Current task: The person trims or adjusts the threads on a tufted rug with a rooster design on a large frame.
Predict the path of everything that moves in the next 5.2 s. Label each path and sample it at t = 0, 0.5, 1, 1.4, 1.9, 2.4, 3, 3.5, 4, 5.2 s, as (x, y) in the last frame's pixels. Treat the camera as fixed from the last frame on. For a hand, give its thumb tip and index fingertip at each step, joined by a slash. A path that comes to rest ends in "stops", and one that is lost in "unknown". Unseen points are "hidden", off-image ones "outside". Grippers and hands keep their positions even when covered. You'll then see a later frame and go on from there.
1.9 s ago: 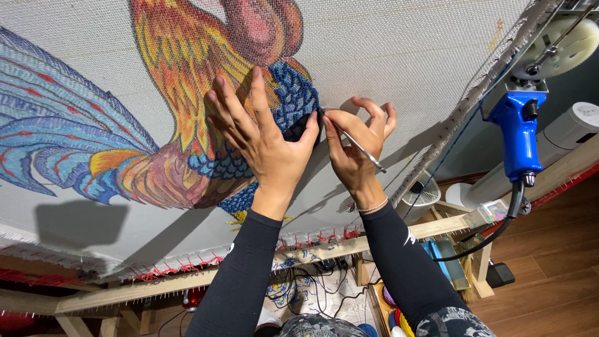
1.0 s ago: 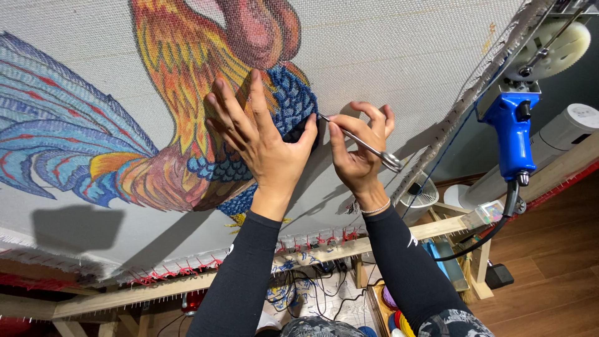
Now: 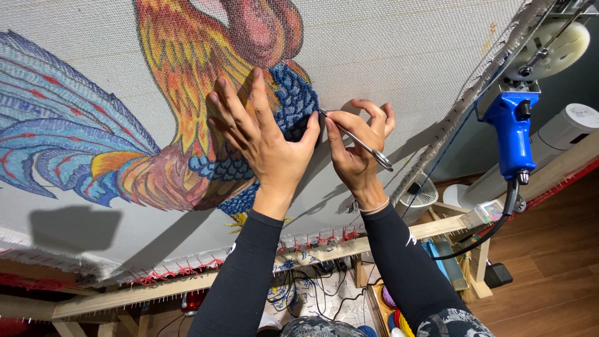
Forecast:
left hand: (314, 111)/(257, 74) (312, 111)/(255, 73) (311, 105)/(256, 72) (311, 103)/(253, 70) (313, 104)/(254, 71) (313, 103)/(253, 70) (304, 107)/(255, 72) (299, 110)/(255, 71) (310, 105)/(252, 71) (306, 111)/(256, 76)

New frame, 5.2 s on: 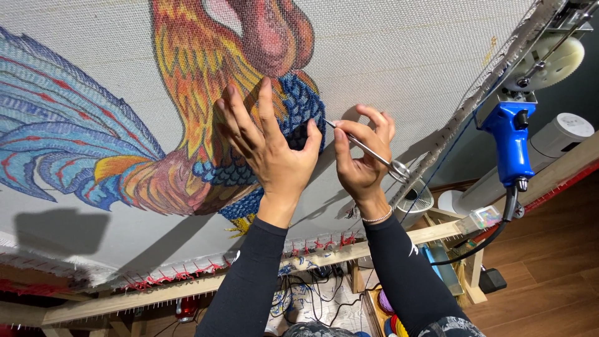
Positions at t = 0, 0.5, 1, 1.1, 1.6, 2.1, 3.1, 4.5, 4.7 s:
small metal scissors: (367, 151) (360, 146) (359, 148) (357, 147) (356, 147) (359, 149) (416, 170) (359, 179) (357, 178)
left hand: (311, 119)/(265, 84) (311, 117)/(267, 83) (311, 114)/(265, 83) (313, 114)/(266, 83) (311, 115)/(266, 84) (311, 115)/(264, 83) (308, 172)/(287, 139) (320, 152)/(287, 120) (319, 151)/(283, 118)
right hand: (333, 129)/(335, 125) (326, 127)/(329, 121) (324, 129)/(327, 124) (324, 127)/(327, 122) (323, 129)/(327, 123) (325, 130)/(327, 124) (388, 153)/(391, 146) (331, 159)/(333, 153) (331, 160)/(333, 155)

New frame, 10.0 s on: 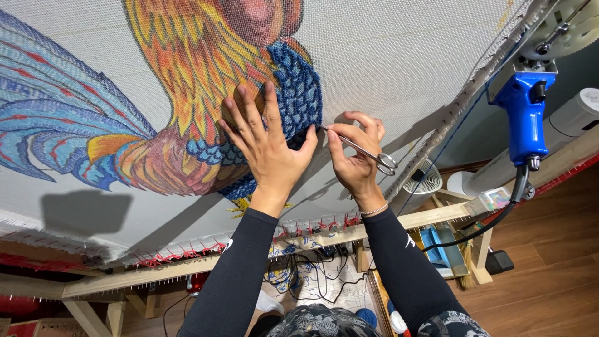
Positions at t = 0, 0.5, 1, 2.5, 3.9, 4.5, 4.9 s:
small metal scissors: (358, 149) (350, 152) (345, 150) (346, 146) (338, 154) stops
left hand: (312, 126)/(267, 85) (306, 127)/(268, 87) (303, 124)/(265, 87) (303, 127)/(265, 86) (299, 128)/(270, 90) stops
right hand: (328, 133)/(330, 129) (320, 134)/(321, 129) (315, 133)/(316, 129) (314, 130)/(317, 126) (307, 134)/(308, 129) stops

